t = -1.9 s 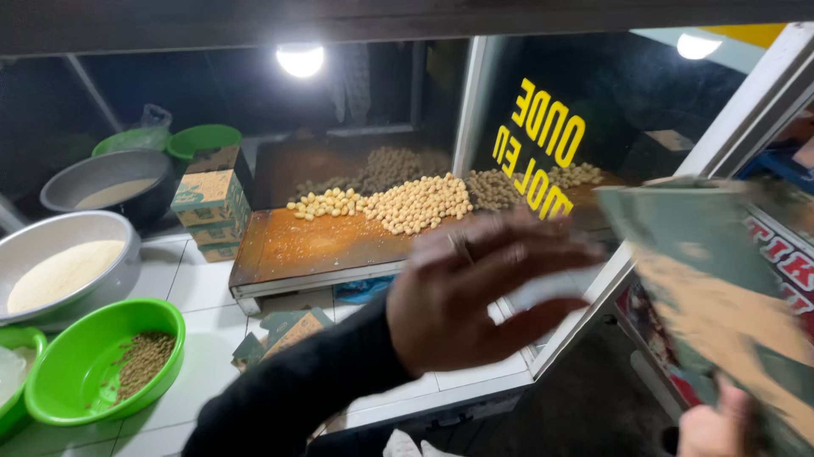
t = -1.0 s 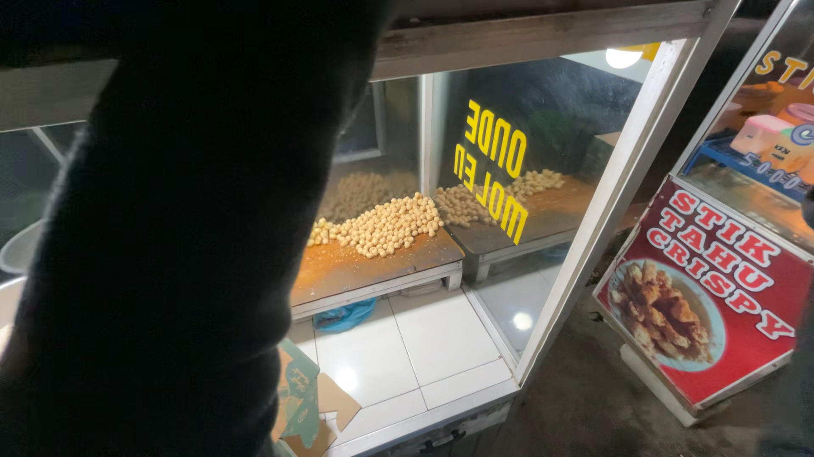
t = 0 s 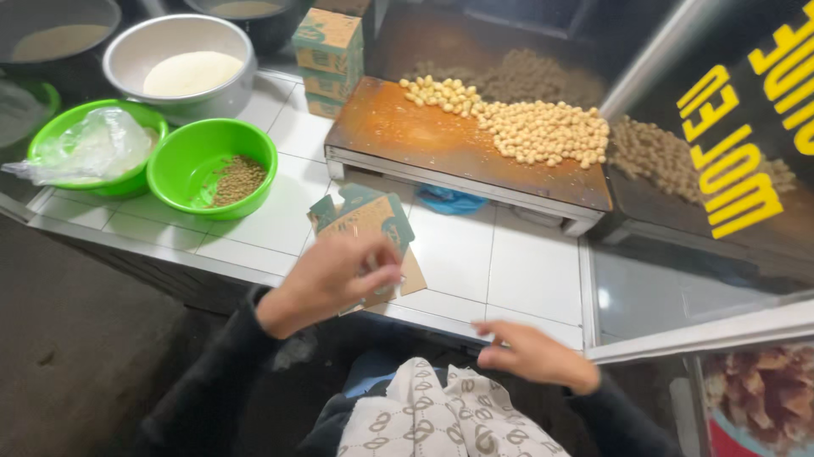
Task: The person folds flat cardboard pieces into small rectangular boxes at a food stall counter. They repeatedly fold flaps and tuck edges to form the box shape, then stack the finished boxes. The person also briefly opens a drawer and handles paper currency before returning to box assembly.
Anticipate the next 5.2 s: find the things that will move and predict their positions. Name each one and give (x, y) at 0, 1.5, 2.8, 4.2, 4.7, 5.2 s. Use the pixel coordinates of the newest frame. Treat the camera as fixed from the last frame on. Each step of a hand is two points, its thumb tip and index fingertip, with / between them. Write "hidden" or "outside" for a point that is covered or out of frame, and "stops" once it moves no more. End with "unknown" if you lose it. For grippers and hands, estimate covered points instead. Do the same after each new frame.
stack of flat cardboard box blanks: (371, 235) (384, 218) (333, 259) (347, 221) (347, 226) (361, 245)
right hand: (494, 356)/(482, 332) (441, 241)/(443, 231) (373, 228)/(378, 198) (365, 253)/(360, 247) (414, 204)/(406, 208) (401, 248)/(392, 237)

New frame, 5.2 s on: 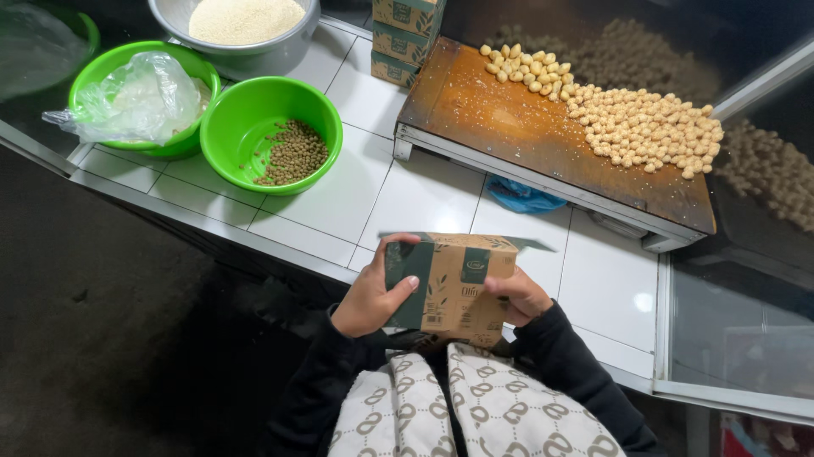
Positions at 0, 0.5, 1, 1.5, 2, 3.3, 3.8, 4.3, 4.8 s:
stack of flat cardboard box blanks: (455, 282) (475, 247) (459, 246) (447, 203) (490, 213) (436, 236) (390, 325) (354, 291) (365, 303)
left hand: (414, 287)/(414, 248) (417, 252)/(378, 213) (429, 238)/(448, 235) (437, 251)/(443, 246) (418, 228)/(391, 209) (415, 252)/(360, 229) (417, 338)/(406, 319) (414, 339)/(410, 332) (436, 340)/(458, 306)
right hand: (490, 279)/(471, 256) (510, 226)/(497, 232) (492, 242)/(485, 230) (485, 240)/(484, 218) (512, 221)/(502, 216) (475, 244)/(486, 230) (453, 292)/(461, 274) (441, 343)/(444, 322) (459, 318)/(432, 313)

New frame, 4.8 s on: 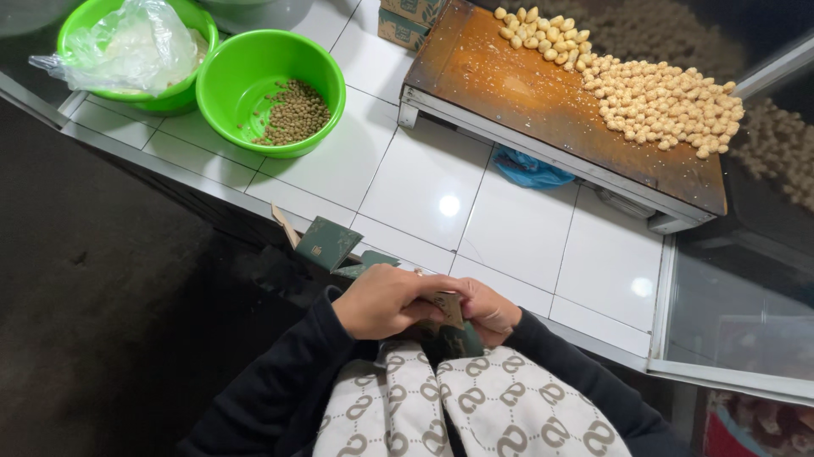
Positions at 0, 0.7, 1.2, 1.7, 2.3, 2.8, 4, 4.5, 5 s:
stack of flat cardboard box blanks: (369, 277) (362, 222) (415, 215) (389, 205) (389, 205) (389, 205) (396, 180) (442, 232) (550, 271)
blue plastic bag: (532, 170) (532, 170) (561, 214) (524, 202) (414, 218) (342, 290) hidden (285, 275) (285, 275)
left hand: (441, 315)/(466, 282) (401, 230)/(376, 216) (459, 293)/(478, 287) (479, 219)/(451, 172) (408, 238)/(400, 204) (330, 288)/(312, 267) (266, 305)/(262, 315) (393, 254)/(396, 217) (525, 269)/(533, 240)
right hand: (465, 295)/(438, 289) (508, 212)/(521, 200) (550, 233)/(580, 220) (550, 218)/(546, 215) (466, 217)/(466, 203) (454, 244)/(437, 218) (359, 227)/(365, 210) (505, 260)/(494, 250) (614, 303)/(608, 243)

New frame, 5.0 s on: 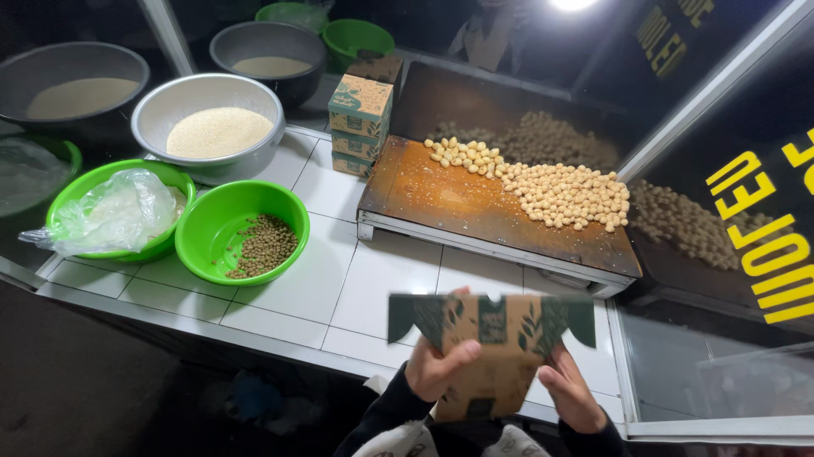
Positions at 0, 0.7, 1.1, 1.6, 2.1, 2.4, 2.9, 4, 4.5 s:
stack of flat cardboard box blanks: (491, 345) (541, 396) (584, 436) (505, 438) outside outside (571, 398) (557, 388) (557, 388)
left hand: (466, 348)/(470, 320) (564, 407)/(551, 367) (617, 444)/(606, 394) (503, 439)/(506, 408) outside outside (551, 446)/(515, 372) outside outside
right hand: (550, 363)/(537, 308) (606, 380)/(608, 359) (660, 434)/(665, 410) outside/(686, 450) outside outside outside/(540, 435) outside outside

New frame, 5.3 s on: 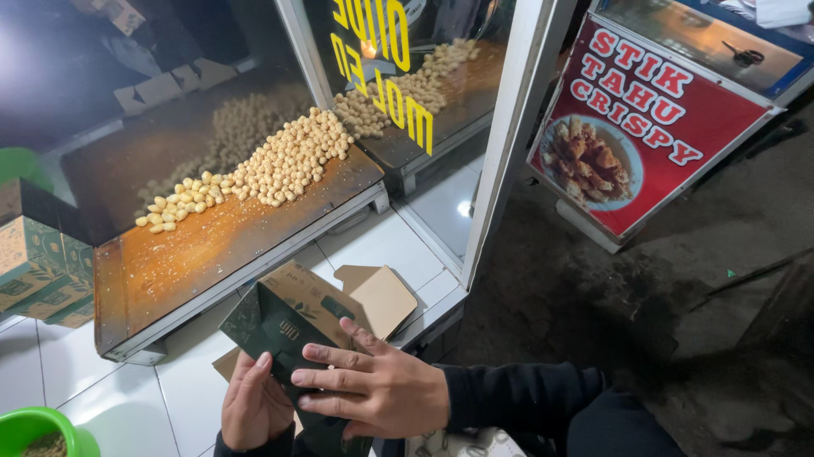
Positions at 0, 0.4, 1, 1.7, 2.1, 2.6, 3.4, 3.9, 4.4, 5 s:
green and brown cardboard box: (295, 333) (313, 340) (302, 339) (272, 353) (306, 357) (365, 373) (279, 364) (283, 381) (216, 402) (198, 402)
left hand: (263, 363)/(273, 329) (307, 349)/(317, 326) (341, 355)/(344, 330) (305, 328)/(306, 314) (340, 355)/(346, 354) (357, 386)/(355, 372) (204, 455)/(213, 383) (253, 394)/(275, 377) (207, 395)/(240, 371) (187, 394)/(208, 374)
right hand: (342, 436)/(308, 404) (346, 382)/(326, 334) (335, 342)/(333, 269) (359, 342)/(325, 309) (346, 339)/(330, 311) (365, 377)/(359, 345) (295, 321)/(286, 295) (286, 331)/(273, 324) (241, 441)/(216, 414) (204, 418)/(191, 379)

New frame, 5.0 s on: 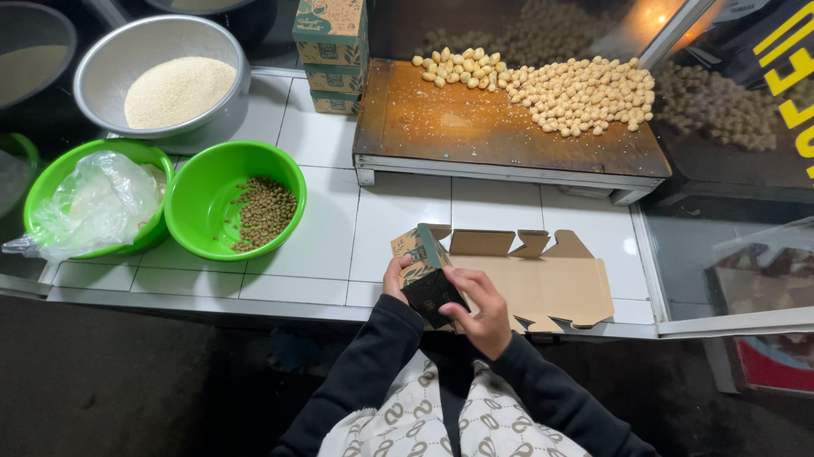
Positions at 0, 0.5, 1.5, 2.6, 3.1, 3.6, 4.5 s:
green and brown cardboard box: (429, 274) (449, 272) (329, 125) hidden hidden hidden (364, 135)
green and brown cardboard box: hidden hidden hidden (509, 256) (605, 397) (506, 368) (494, 263)
left hand: (411, 256)/(425, 250) (452, 289)/(412, 236) (313, 122)/(300, 150) (462, 253)/(465, 231) unknown
right hand: (449, 299)/(462, 262) (484, 275)/(466, 233) (465, 323)/(469, 292) (615, 308)/(617, 295) (598, 389)/(618, 343) (558, 377)/(575, 354) (472, 365)/(474, 316)

